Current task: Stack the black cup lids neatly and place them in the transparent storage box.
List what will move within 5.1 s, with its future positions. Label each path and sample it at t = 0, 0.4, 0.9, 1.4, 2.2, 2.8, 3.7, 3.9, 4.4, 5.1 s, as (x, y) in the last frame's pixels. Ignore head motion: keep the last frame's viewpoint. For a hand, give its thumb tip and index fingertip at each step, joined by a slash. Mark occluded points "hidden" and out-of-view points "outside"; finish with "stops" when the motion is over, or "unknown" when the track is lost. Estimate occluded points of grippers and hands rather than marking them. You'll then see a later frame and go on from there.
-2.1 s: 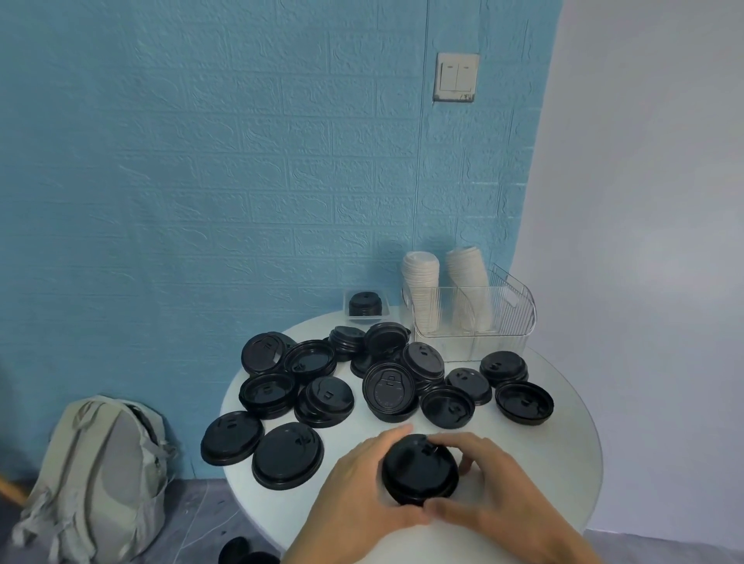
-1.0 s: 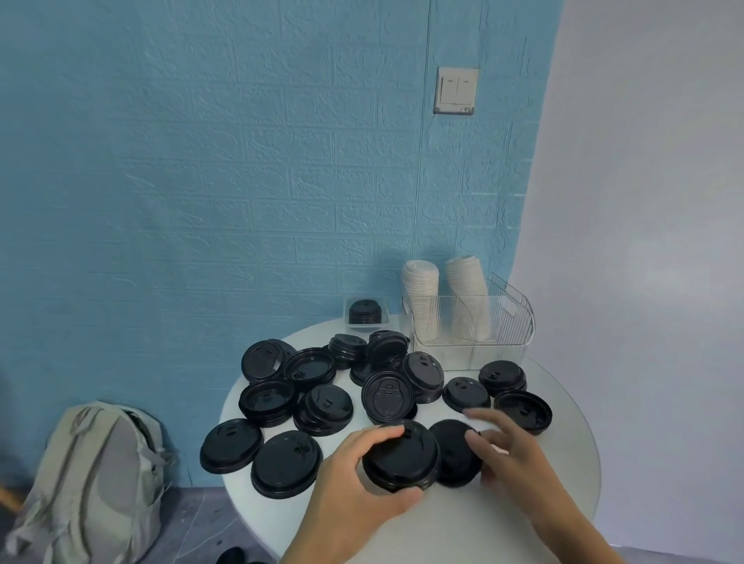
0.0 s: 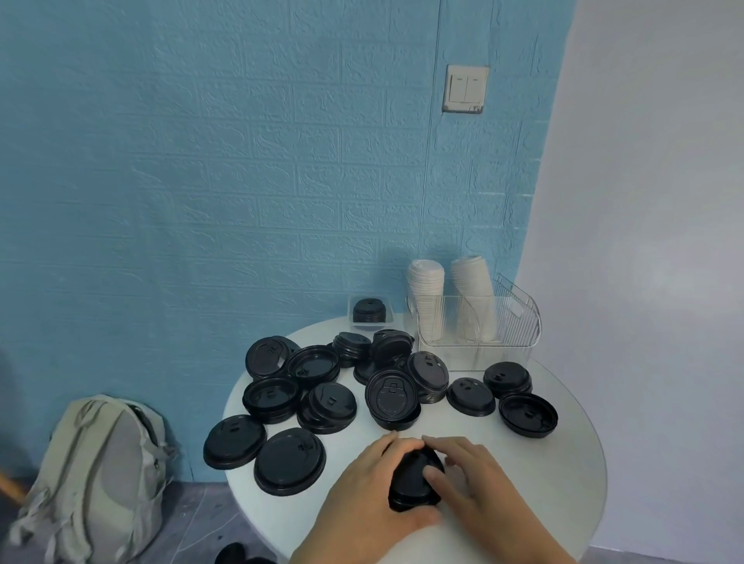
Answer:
black cup lid: (428, 371) (426, 369) (429, 376) (424, 454) hidden hidden hidden hidden hidden hidden
black cup lid: (392, 395) (392, 395) (392, 395) (392, 395) (392, 398) (430, 396) (421, 436) (414, 452) hidden hidden
black cup lid: hidden hidden hidden hidden hidden hidden (431, 407) (431, 407) (454, 432) (452, 440)
left hand: (446, 518)/(429, 434) (445, 520)/(431, 437) (445, 519)/(434, 438) (442, 522)/(406, 418) (442, 506)/(422, 424) (445, 507)/(422, 424) (441, 502)/(416, 422) (447, 498)/(404, 406) (444, 501)/(419, 423) (443, 497)/(417, 416)
right hand: (433, 478)/(420, 440) (417, 383)/(422, 341) (434, 396)/(415, 358) (425, 484)/(410, 424) (371, 417)/(381, 361) (412, 417)/(420, 363) (424, 464)/(442, 423) (420, 489)/(420, 427) (442, 456)/(419, 406) (438, 461)/(421, 407)

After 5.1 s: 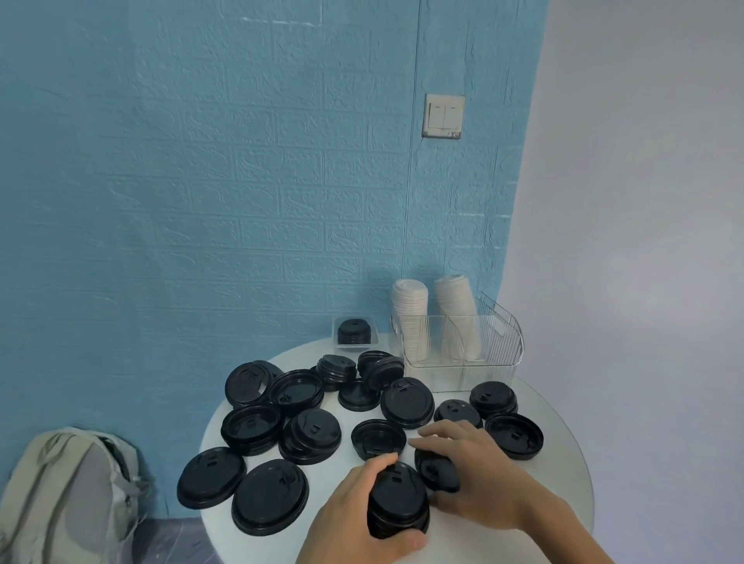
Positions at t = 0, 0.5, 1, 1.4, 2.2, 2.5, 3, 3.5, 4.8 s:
black cup lid: (438, 467) (437, 468) (449, 459) (403, 470) hidden hidden hidden hidden hidden
black cup lid: (407, 401) (407, 401) (407, 401) (407, 401) (407, 401) (400, 404) (420, 408) (455, 482) hidden
left hand: (430, 530)/(402, 443) (433, 532)/(402, 446) (432, 538)/(404, 450) (426, 534)/(386, 423) (430, 537)/(422, 460) (427, 531)/(422, 459) (429, 551)/(418, 453) (423, 547)/(413, 454) (422, 545)/(411, 466)
right hand: (425, 490)/(406, 433) (423, 497)/(412, 463) (440, 506)/(420, 424) (393, 509)/(414, 448) (413, 424)/(409, 398) (394, 426)/(401, 369) (406, 438)/(420, 373) (441, 521)/(442, 443) (407, 410)/(407, 374)

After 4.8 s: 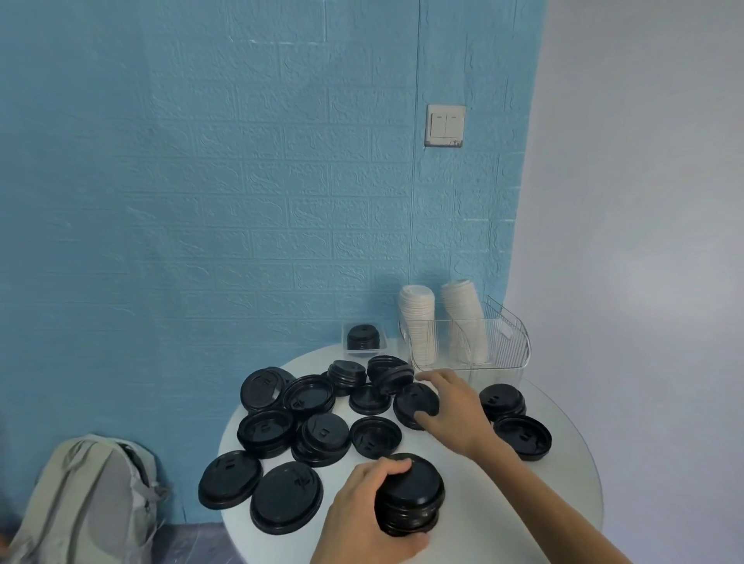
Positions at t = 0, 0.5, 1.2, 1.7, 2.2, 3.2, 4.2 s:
stack of black cup lids: (409, 495) (406, 491) (395, 475) (408, 489) (409, 490) (406, 498) (404, 492)
black cup lid: (416, 405) (419, 401) (414, 516) hidden hidden hidden hidden
black cup lid: (523, 437) (523, 437) (523, 437) (523, 437) (509, 443) (425, 464) (402, 459)
left hand: (433, 542)/(420, 466) (430, 540)/(417, 461) (426, 530)/(403, 442) (435, 540)/(417, 455) (434, 547)/(418, 457) (435, 544)/(398, 444) (437, 542)/(388, 422)
right hand: (415, 412)/(415, 377) (407, 428)/(415, 382) (405, 525)/(404, 443) (477, 455)/(484, 406) (486, 467)/(497, 410) (433, 483)/(436, 439) (407, 487)/(411, 435)

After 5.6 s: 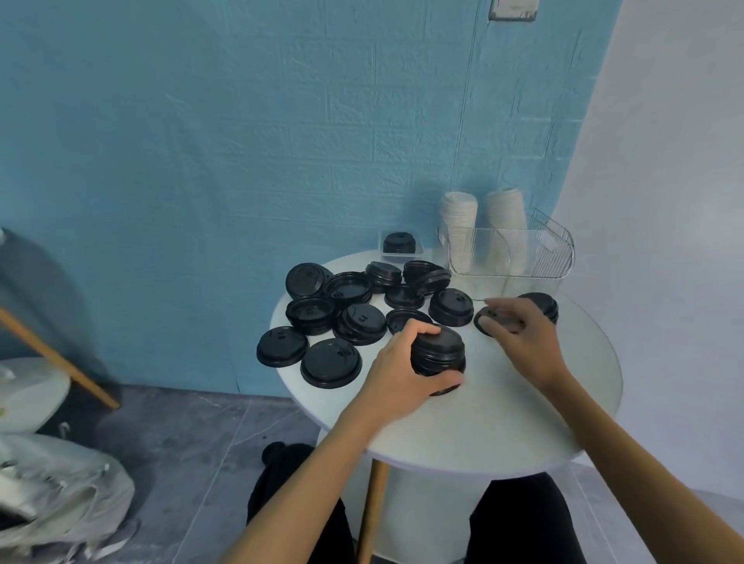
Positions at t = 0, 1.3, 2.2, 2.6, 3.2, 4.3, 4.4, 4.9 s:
stack of black cup lids: (438, 359) (448, 343) (453, 353) (446, 333) (453, 343) (441, 344) (442, 343) (428, 327)
black cup lid: (496, 321) (453, 378) hidden hidden hidden hidden hidden hidden
black cup lid: (539, 307) (539, 307) (530, 312) (495, 353) (464, 371) hidden hidden hidden
black cup lid: (451, 307) (451, 307) (451, 307) (451, 307) (451, 307) (467, 308) (473, 317) (484, 354)
left hand: (465, 376)/(440, 333) (468, 378)/(446, 311) (462, 390)/(452, 326) (462, 368)/(442, 305) (466, 379)/(450, 311) (456, 386)/(440, 312) (456, 385)/(440, 312) (447, 366)/(423, 298)
right hand: (480, 321)/(483, 305) (447, 399)/(463, 318) (511, 324)/(525, 303) (479, 377)/(482, 340) (438, 395)/(453, 341) (449, 324)/(459, 303) (455, 337)/(464, 311) (475, 379)/(477, 342)

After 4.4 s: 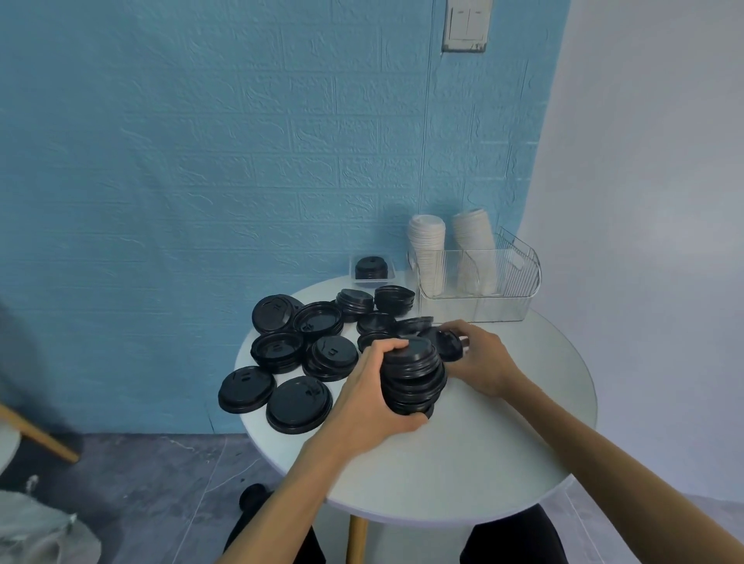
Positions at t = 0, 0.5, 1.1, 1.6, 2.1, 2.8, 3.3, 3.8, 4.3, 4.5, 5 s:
stack of black cup lids: (413, 376) (398, 360) (420, 359) (419, 365) (401, 370) (420, 377) (414, 376) (416, 377) (417, 378) (411, 378) (405, 376)
black cup lid: (444, 344) (457, 384) (426, 410) (427, 412) hidden hidden hidden hidden hidden hidden hidden
black cup lid: (414, 326) (414, 326) (414, 326) (414, 326) (414, 326) (440, 301) (423, 308) (426, 320) (413, 335) (407, 341) hidden
left hand: (430, 419)/(410, 343) (420, 401)/(391, 330) (436, 400)/(413, 326) (434, 409)/(417, 336) (414, 404)/(397, 333) (434, 410)/(413, 335) (427, 404)/(406, 333) (424, 356)/(381, 306) (434, 363)/(401, 310) (431, 369)/(408, 326) (429, 380)/(399, 333)
right hand: (429, 366)/(437, 336) (450, 411)/(451, 369) (419, 427)/(429, 369) (415, 426)/(425, 379) (446, 356)/(434, 322) (438, 305)/(438, 308) (423, 305)/(421, 295) (416, 313)/(405, 306) (406, 333)/(392, 318) (406, 335)/(392, 321) (398, 335)/(393, 320)

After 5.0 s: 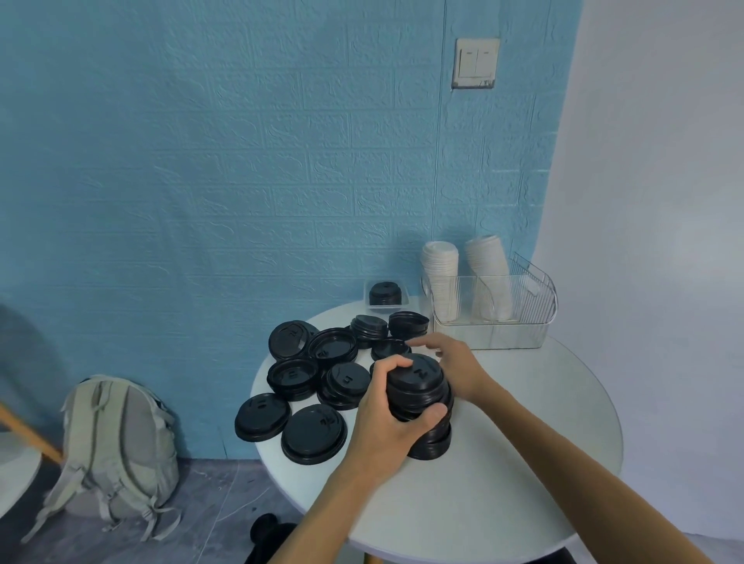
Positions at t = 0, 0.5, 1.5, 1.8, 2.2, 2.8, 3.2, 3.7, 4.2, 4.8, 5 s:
black cup lid: hidden hidden (424, 355) (419, 365) (418, 375) hidden hidden hidden hidden hidden hidden
black cup lid: (389, 349) (389, 349) (389, 349) (389, 349) (389, 349) (387, 352) (411, 340) (453, 317) (422, 360) hidden hidden
left hand: (445, 411)/(414, 362) (441, 412)/(414, 363) (438, 392)/(406, 355) (440, 396)/(401, 340) (441, 395)/(417, 357) (455, 420)/(423, 368) (452, 417)/(421, 366) (454, 415)/(420, 363) (450, 410)/(399, 341) (450, 409)/(411, 357) (448, 409)/(409, 355)
right hand: (412, 363)/(407, 347) (425, 387)/(415, 380) (421, 372)/(426, 342) (416, 379)/(405, 344) (411, 390)/(394, 358) (407, 357)/(398, 352) (411, 366)/(416, 368) (454, 334)/(453, 312) (420, 383)/(413, 357) (398, 321)/(399, 306) (377, 336)/(381, 306)

